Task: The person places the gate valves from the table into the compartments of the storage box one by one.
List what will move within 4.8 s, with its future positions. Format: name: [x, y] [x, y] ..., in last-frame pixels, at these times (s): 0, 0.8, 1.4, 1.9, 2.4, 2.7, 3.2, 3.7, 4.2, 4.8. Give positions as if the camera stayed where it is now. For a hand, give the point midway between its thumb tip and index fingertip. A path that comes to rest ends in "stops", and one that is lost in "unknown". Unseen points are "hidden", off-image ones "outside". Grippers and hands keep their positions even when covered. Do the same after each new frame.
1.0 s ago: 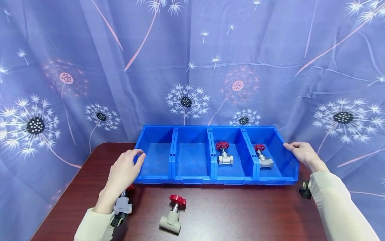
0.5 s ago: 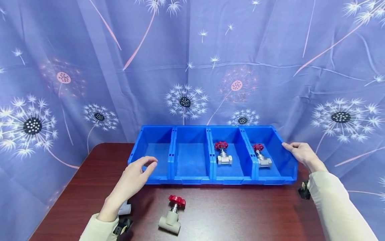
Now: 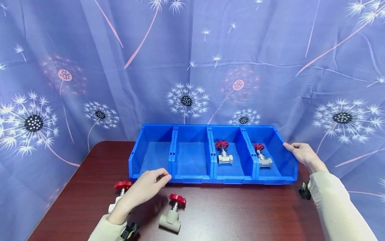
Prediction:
beige gate valve with red handwheel: [173, 214] [173, 214] [172, 215] [173, 215] [174, 215] [175, 217] [175, 214] [175, 203] [181, 181] [194, 159]
left hand: [173, 179] [178, 200] [177, 210] [177, 211] [179, 211] [180, 213] [180, 210] [180, 199] [187, 177] [199, 155]

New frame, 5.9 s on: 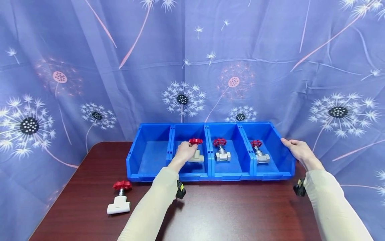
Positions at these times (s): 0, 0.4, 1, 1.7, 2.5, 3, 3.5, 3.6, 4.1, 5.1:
left hand: [197, 148] [195, 149] [194, 149] [193, 149] [194, 152] [196, 150] [195, 147] [194, 149] [174, 157] [117, 182]

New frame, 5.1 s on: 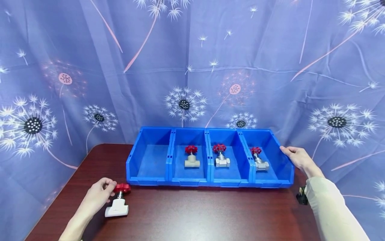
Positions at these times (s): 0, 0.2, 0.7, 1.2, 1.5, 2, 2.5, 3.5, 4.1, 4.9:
white gate valve with red handwheel: [119, 201] [119, 201] [119, 200] [120, 201] [120, 202] [118, 203] [119, 200] [132, 182] [146, 168] [151, 157]
left hand: [117, 184] [118, 189] [125, 194] [126, 196] [126, 197] [123, 197] [125, 194] [139, 174] [150, 161] [154, 149]

